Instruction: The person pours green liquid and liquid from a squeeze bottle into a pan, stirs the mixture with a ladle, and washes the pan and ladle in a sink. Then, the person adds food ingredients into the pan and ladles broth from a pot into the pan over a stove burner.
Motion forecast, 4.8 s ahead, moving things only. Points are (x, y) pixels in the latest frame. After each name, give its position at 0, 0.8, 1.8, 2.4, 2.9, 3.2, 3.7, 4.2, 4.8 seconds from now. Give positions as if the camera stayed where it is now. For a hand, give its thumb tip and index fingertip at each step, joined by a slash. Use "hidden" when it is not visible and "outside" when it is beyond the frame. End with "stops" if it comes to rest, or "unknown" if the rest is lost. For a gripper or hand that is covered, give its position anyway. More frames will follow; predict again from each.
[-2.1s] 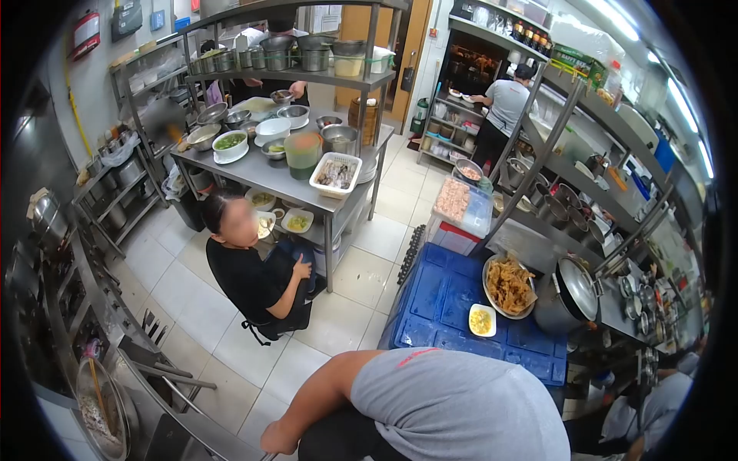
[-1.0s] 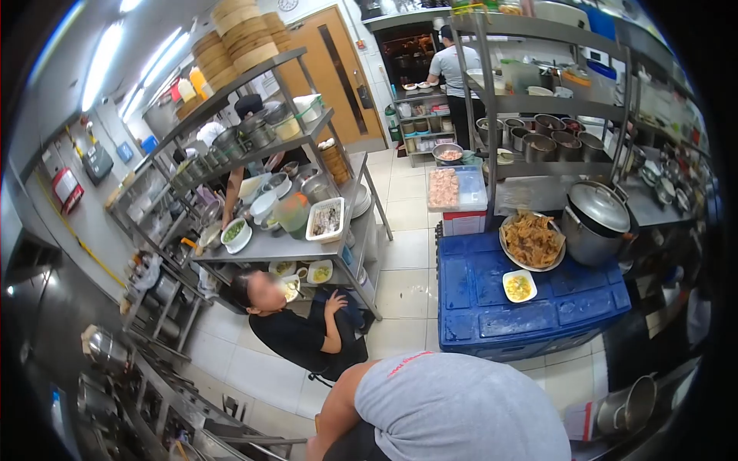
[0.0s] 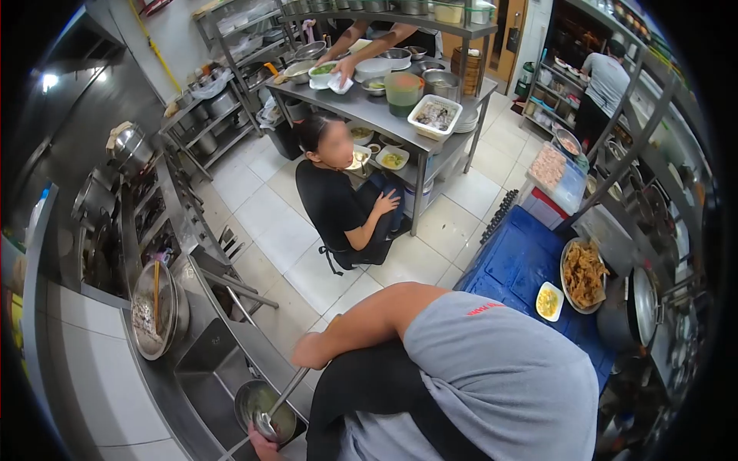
left hand: (253, 422)/(262, 419) (248, 407)/(243, 402) (255, 407)/(263, 404) (273, 417)/(258, 410) (256, 414)/(252, 412) (247, 418)/(245, 422) (251, 421)/(247, 425) (253, 418)/(250, 420) (274, 414)/(273, 415)
right hand: (317, 361)/(313, 361) (307, 363)/(306, 362) (312, 386)/(310, 387) (318, 403)/(317, 402) (319, 398)/(320, 396) (319, 389)/(316, 388) (319, 389)/(313, 388) (321, 387)/(316, 386) (325, 393)/(318, 393)

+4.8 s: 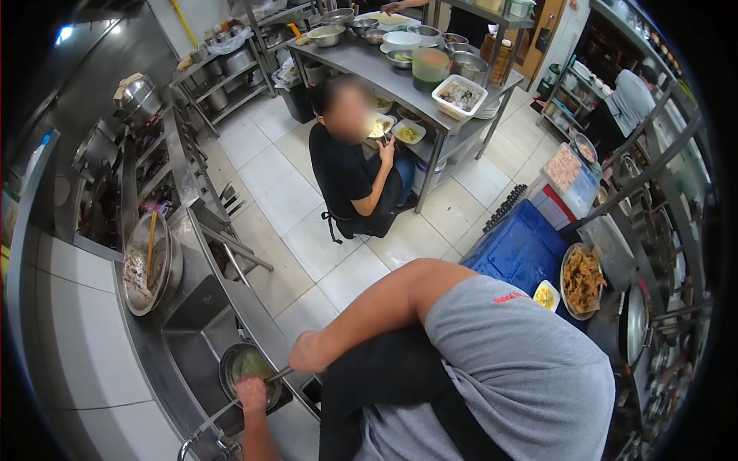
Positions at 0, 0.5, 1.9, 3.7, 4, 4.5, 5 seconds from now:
steel ladle with wooden handle: (279, 375) (275, 366) (261, 363) (271, 352) (268, 350) (266, 350) (268, 359)
left hand: (260, 381)/(259, 381) (236, 388)/(233, 391) (234, 384)/(234, 389) (250, 389)/(247, 382) (243, 379)/(245, 373) (234, 385)/(235, 383) (263, 383)/(254, 381)
right hand: (317, 364)/(310, 363) (321, 363)/(311, 361) (305, 340)/(298, 341) (312, 345)/(305, 349) (310, 345)/(304, 345) (307, 347)/(303, 346) (297, 328)/(293, 330)

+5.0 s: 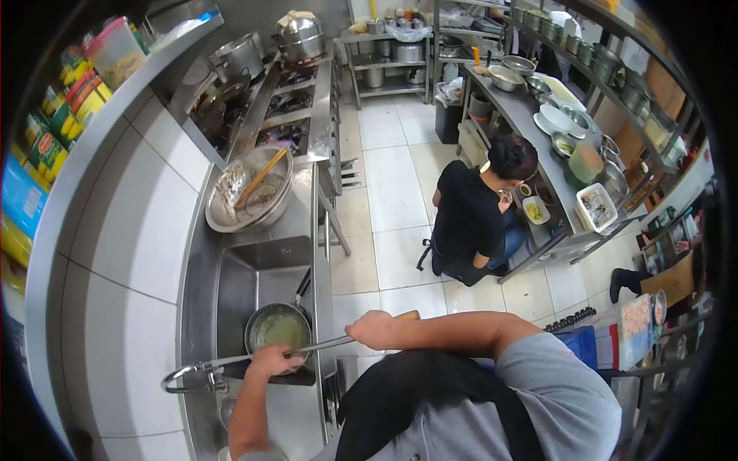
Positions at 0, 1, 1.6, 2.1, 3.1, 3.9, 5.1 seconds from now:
steel ladle with wooden handle: (323, 345) (320, 332) (305, 328) (313, 322) (365, 74) (426, 97) hidden
left hand: (297, 357)/(287, 350) (249, 337)/(255, 328) (226, 360)/(229, 354) (191, 357)/(194, 357) (333, 106)/(327, 113) (360, 147)/(361, 155) (384, 126)/(386, 127)
right hand: (368, 335)/(361, 333) (367, 343)/(356, 333) (366, 337)/(364, 330) (371, 318)/(367, 315) (381, 95)/(379, 95) (431, 98)/(434, 97) (364, 86)/(365, 86)

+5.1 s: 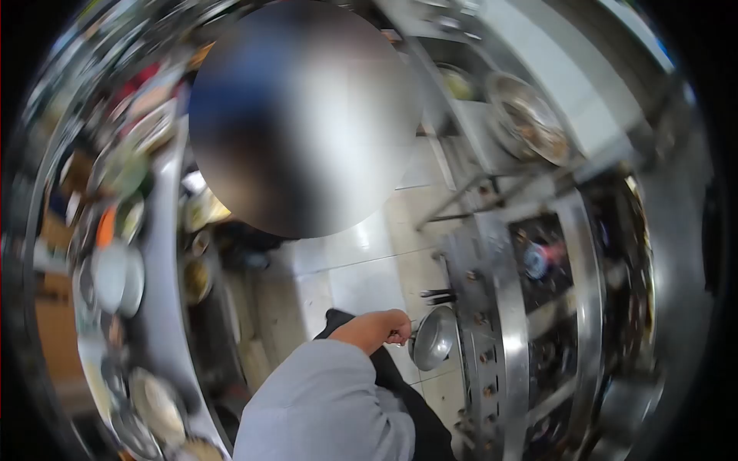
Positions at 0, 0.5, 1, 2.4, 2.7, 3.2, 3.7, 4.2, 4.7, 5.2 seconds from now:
steel ladle with wooden handle: hidden hidden hidden (411, 441) (470, 449) (586, 443) (561, 392) (594, 350) (579, 394) (563, 427)
silver frying pan: (434, 338) (408, 350) (365, 357) (378, 364) (400, 360) (527, 360) (573, 354) stops
small steel bowl: (128, 224) (128, 224) (128, 224) (128, 224) (128, 224) (128, 224) (128, 224) (125, 223) (172, 241) (557, 372)
green onion and ginger pieces: (130, 225) (130, 225) (130, 225) (130, 225) (130, 225) (130, 225) (130, 225) (128, 224) (175, 239) (541, 348)
left hand: (405, 346)/(401, 339) (355, 406)/(345, 404) (313, 446)/(302, 450) (314, 446)/(302, 448) (328, 440)/(321, 437) (476, 438)/(468, 435) (416, 389)/(414, 383) (130, 230)/(141, 231) (180, 257)/(188, 246) (541, 377)/(541, 370)
right hand: (452, 414)/(449, 415) (464, 408)/(462, 409) (453, 427)/(453, 427) outside/(446, 460) outside outside (522, 417)/(523, 416) (514, 375)/(514, 381) (486, 410)/(481, 415) (523, 455)/(522, 455)

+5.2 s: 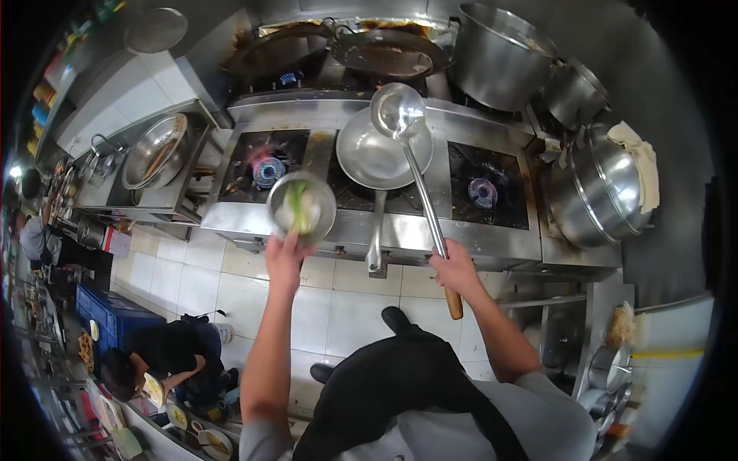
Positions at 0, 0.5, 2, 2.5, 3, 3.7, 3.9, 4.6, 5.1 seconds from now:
steel ladle with wooden handle: (422, 190) (466, 199) (376, 149) (407, 169) (599, 69) (567, 32) (566, 39) (586, 43) (601, 54)
silver frying pan: (384, 150) (384, 150) (384, 150) (384, 150) (382, 150) (474, 129) (494, 117) (513, 94) (520, 88)
small steel bowl: (301, 207) (374, 135) outside hidden hidden hidden hidden hidden hidden
green onion and ginger pieces: (300, 209) (385, 162) (385, 162) (385, 162) (380, 168) (468, 148) (487, 134) (506, 110) (513, 103)
left hand: (295, 232)/(296, 225) (367, 155)/(369, 151) outside (192, 434)/(191, 425) (397, 231)/(399, 237) (496, 197)/(492, 199) (521, 177)/(515, 180) (551, 141)/(547, 144) (563, 138)/(557, 141)
right hand: (434, 259)/(437, 259) (480, 263)/(483, 265) (379, 239)/(386, 235) (419, 226)/(423, 227) (636, 139)/(639, 143) (593, 44)/(591, 43) (593, 49)/(590, 46) (619, 67)/(623, 65) (644, 83)/(645, 78)

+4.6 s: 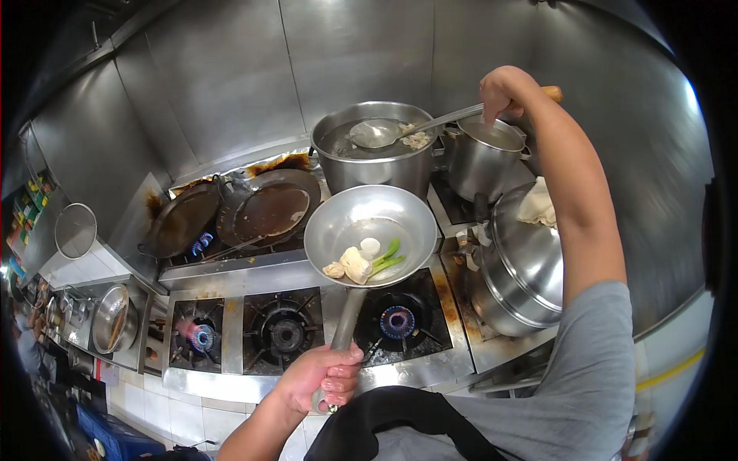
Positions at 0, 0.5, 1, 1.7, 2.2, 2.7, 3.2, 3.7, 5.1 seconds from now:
steel ladle with wooden handle: (444, 119) (461, 130) (470, 199) (482, 236) (421, 107) (414, 124) (450, 127) (474, 187) (411, 126)
silver frying pan: (370, 236) (372, 232) (379, 260) (377, 303) (375, 271) (367, 258) (374, 253) (375, 273) (374, 263)
green onion and ginger pieces: (364, 262) (364, 259) (368, 289) (368, 324) (367, 290) (362, 277) (367, 273) (365, 298) (370, 282)
left hand: (357, 349)/(344, 361) (359, 353)/(341, 369) (355, 383)/(331, 398) (351, 412)/(326, 423) (365, 387)/(357, 393) (363, 382)/(354, 387) (365, 378)/(351, 388) (360, 396)/(335, 414) (373, 387)/(366, 391)
right hand: (501, 123)/(508, 114) (540, 133)/(542, 120) (553, 210)/(553, 192) (563, 274)/(571, 261) (466, 106)/(463, 104) (458, 121)/(455, 112) (511, 134)/(522, 122) (566, 204)/(568, 183) (451, 115)/(448, 111)

